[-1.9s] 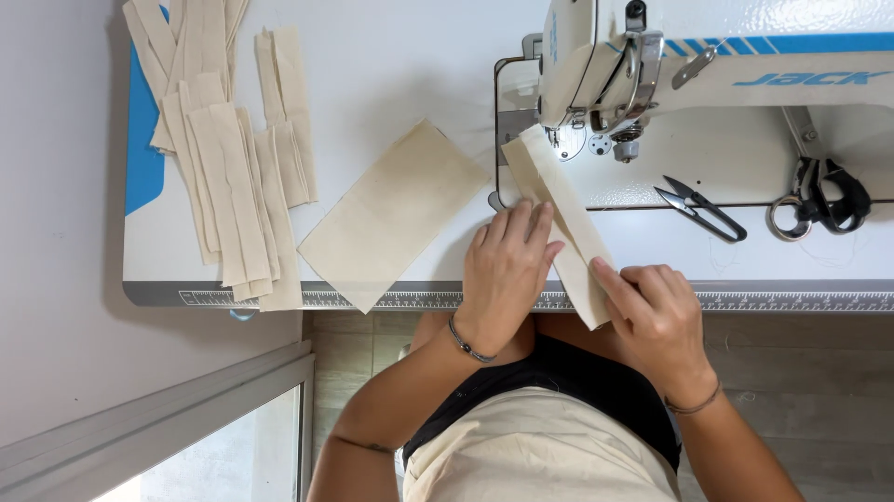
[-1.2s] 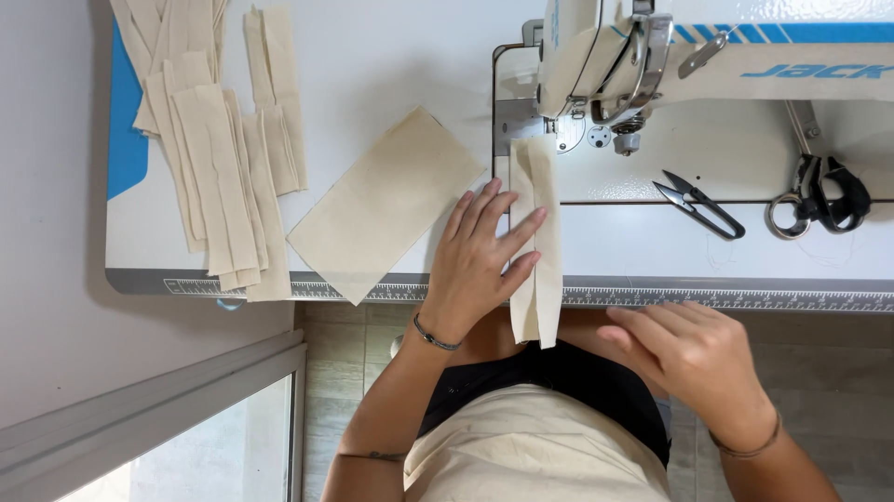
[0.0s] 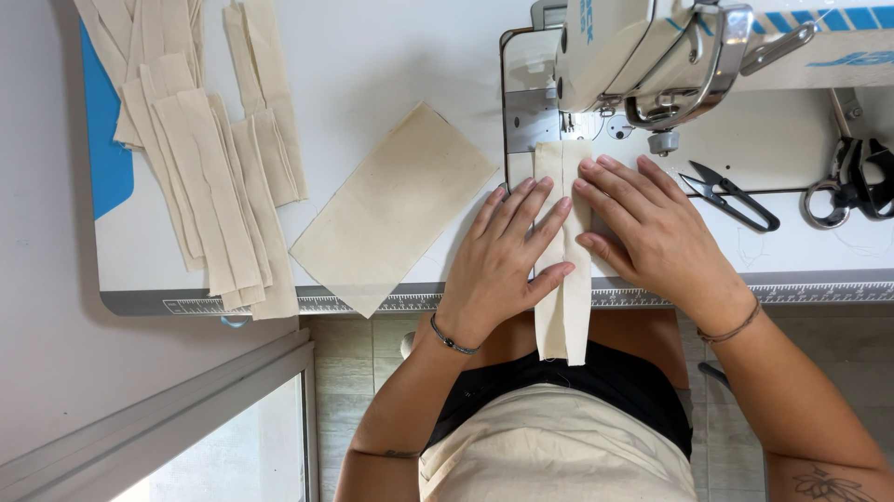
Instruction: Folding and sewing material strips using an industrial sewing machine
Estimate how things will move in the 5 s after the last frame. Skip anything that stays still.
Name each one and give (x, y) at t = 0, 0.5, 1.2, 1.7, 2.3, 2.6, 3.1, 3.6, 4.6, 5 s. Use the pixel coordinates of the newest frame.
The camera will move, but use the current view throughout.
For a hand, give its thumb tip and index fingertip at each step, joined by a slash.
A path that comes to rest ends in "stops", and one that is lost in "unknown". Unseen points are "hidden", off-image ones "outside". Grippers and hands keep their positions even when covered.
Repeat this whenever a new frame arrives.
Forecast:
folded cream fabric strip: (563, 252) (562, 250) (558, 250) (559, 250) (551, 239) (553, 235) (549, 230) stops
left hand: (576, 262)/(568, 197) (562, 216)/(568, 168) (565, 207)/(572, 162) (575, 214)/(564, 157) (561, 203)/(553, 152) (560, 202)/(554, 154) (558, 190)/(555, 146) stops
right hand: (578, 237)/(576, 184) (575, 235)/(576, 177) (571, 234)/(589, 187) (570, 234)/(579, 173) (560, 220)/(564, 156) (559, 221)/(569, 158) (559, 209)/(567, 154) (570, 198)/(577, 152) (583, 134)/(598, 129) (583, 148)/(583, 153)

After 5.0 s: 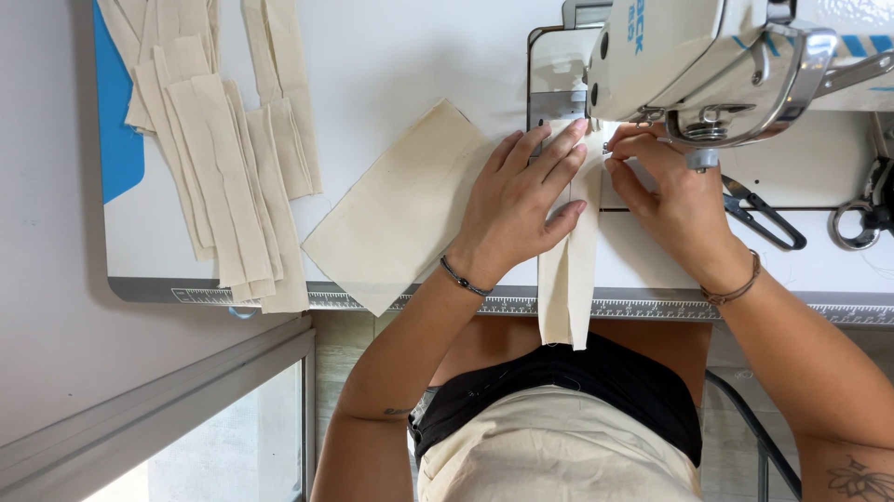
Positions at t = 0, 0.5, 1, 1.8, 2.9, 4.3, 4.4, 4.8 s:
thin white sewing thread: hidden hidden hidden hidden hidden (557, 352) (574, 342) (599, 231)
left hand: (584, 200)/(583, 148) (579, 199)/(582, 152) (582, 204)/(578, 157) (601, 120)/(576, 111) (583, 153)/(583, 159) (527, 346)/(540, 343) (535, 335)/(545, 339) (567, 227)/(553, 233)
right hand: (610, 158)/(610, 164) (610, 149)/(644, 141) (608, 113)/(632, 133) (605, 128)/(613, 132) (609, 137)/(594, 133) (572, 382)/(581, 370) (601, 337)/(596, 341) (644, 248)/(650, 241)

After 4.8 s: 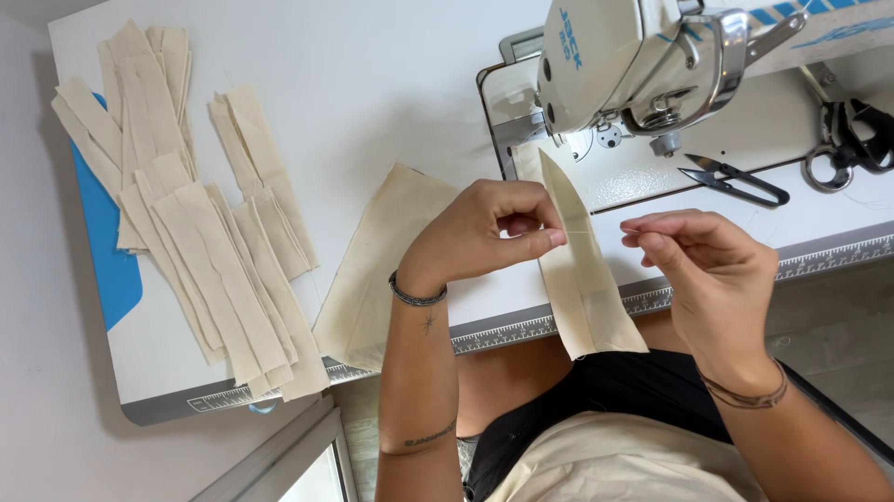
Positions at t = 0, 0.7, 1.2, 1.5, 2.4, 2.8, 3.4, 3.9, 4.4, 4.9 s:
thin white sewing thread: (595, 233) (631, 211) (640, 244) (643, 239) (651, 222) (657, 235) (648, 243) (643, 237) (567, 139) (560, 139)
left hand: (564, 237)/(552, 245) (616, 209)/(613, 217) (325, 231)/(340, 186) (536, 248)/(581, 219) (635, 226)/(638, 227) (637, 244)/(644, 239) (634, 243)/(634, 248) (627, 233)/(623, 242) (558, 146)/(561, 161) (609, 307)/(591, 308)
right hand: (644, 237)/(647, 229) (639, 223)/(648, 210) (642, 247)/(656, 235) (595, 298)/(597, 296) (709, 211)/(717, 196) (844, 439)/(719, 399) (647, 274)/(681, 257) (666, 222)/(661, 236) (602, 137)/(613, 140) (591, 140)/(598, 135)

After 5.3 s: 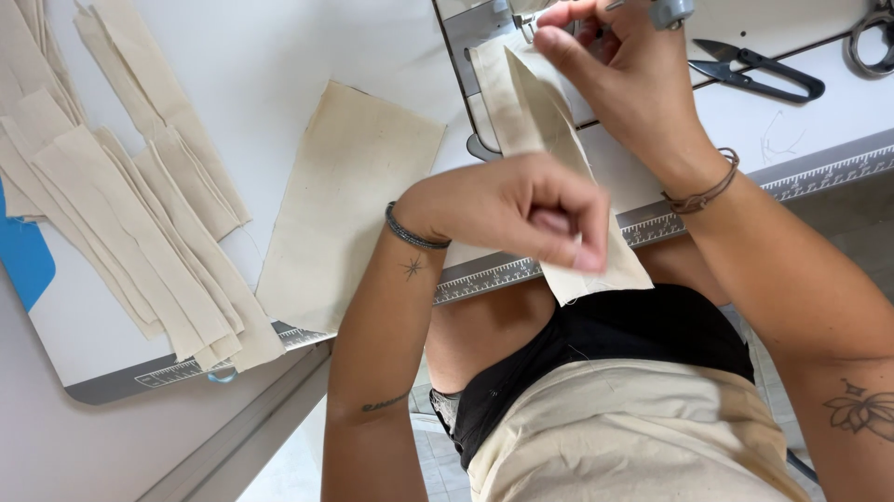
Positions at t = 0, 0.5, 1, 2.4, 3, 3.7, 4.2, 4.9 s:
thin white sewing thread: (516, 19) (509, 21) (511, 23) (511, 18) (519, 24) (522, 27) (525, 25) (546, 26)
left hand: (593, 264)/(585, 271) (496, 25)/(497, 48) (497, 29)/(495, 53) (504, 35)/(501, 58) (516, 54)/(499, 70) (521, 60)/(501, 75) (514, 59)/(500, 73) (510, 65)/(509, 67)
right hand: (535, 38)/(545, 31) (557, 33)/(552, 22) (548, 41)/(572, 44) (555, 66)/(564, 26) (563, 71)/(578, 31) (572, 76)/(580, 29) (580, 57)/(591, 24) (561, 28)/(571, 15)

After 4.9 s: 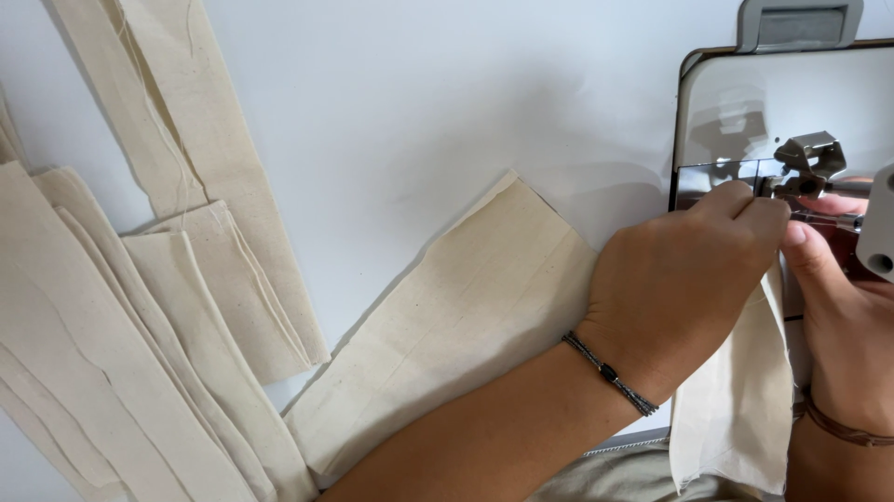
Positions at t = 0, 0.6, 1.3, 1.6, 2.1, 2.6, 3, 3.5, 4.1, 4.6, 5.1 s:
folded cream fabric strip: (735, 360) (735, 360) (735, 360) (735, 360) (735, 360) (735, 360) (735, 360) (736, 372) (729, 373) (745, 386) (735, 383)
left hand: (729, 237)/(745, 251) (738, 221)/(747, 236) (767, 221)/(761, 206) (769, 223)/(770, 197) (776, 225)/(804, 176) (795, 234)/(791, 188) (794, 237)/(805, 203) (747, 311)/(769, 281) (751, 315)/(748, 276) (759, 320)/(767, 285) (746, 328)/(750, 293)
right hand: (794, 212)/(806, 199) (815, 211)/(809, 243) (782, 214)/(804, 196) (802, 202)/(803, 198) (890, 205)/outside outside (892, 258)/outside outside (745, 216)/(752, 248) (833, 273)/(802, 250) (828, 266)/(850, 156)

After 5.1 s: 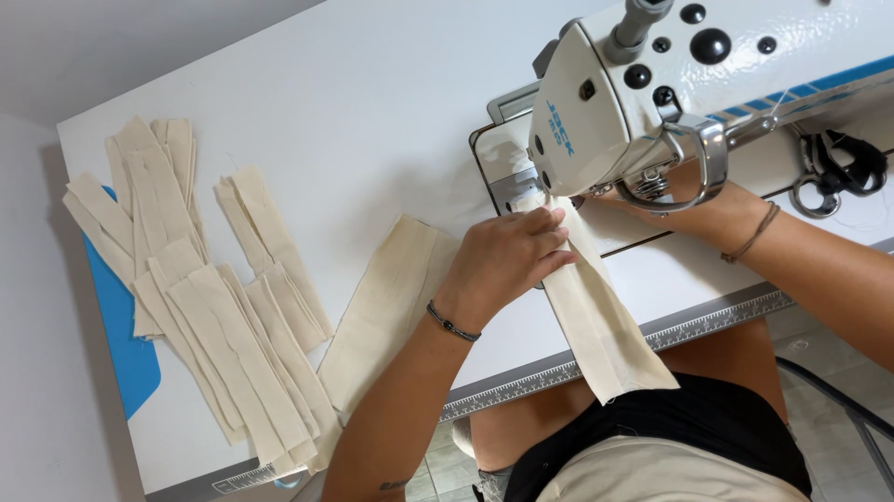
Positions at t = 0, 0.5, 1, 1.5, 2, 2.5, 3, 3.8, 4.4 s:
left hand: (571, 256)/(562, 234) (570, 251)/(561, 229) (574, 270)/(549, 237) (604, 303)/(547, 235) (593, 290)/(555, 241) (570, 261)/(553, 239) (571, 241)/(568, 204) (570, 243)/(571, 205) (619, 386)/(603, 339)
right hand: (589, 202)/(577, 145) (631, 217)/(619, 184) (607, 318)/(587, 275) (598, 322)/(576, 274) (593, 318)/(571, 268) (592, 319)/(570, 267) (597, 317)/(573, 262) (608, 344)/(589, 296) (640, 368)/(630, 362)

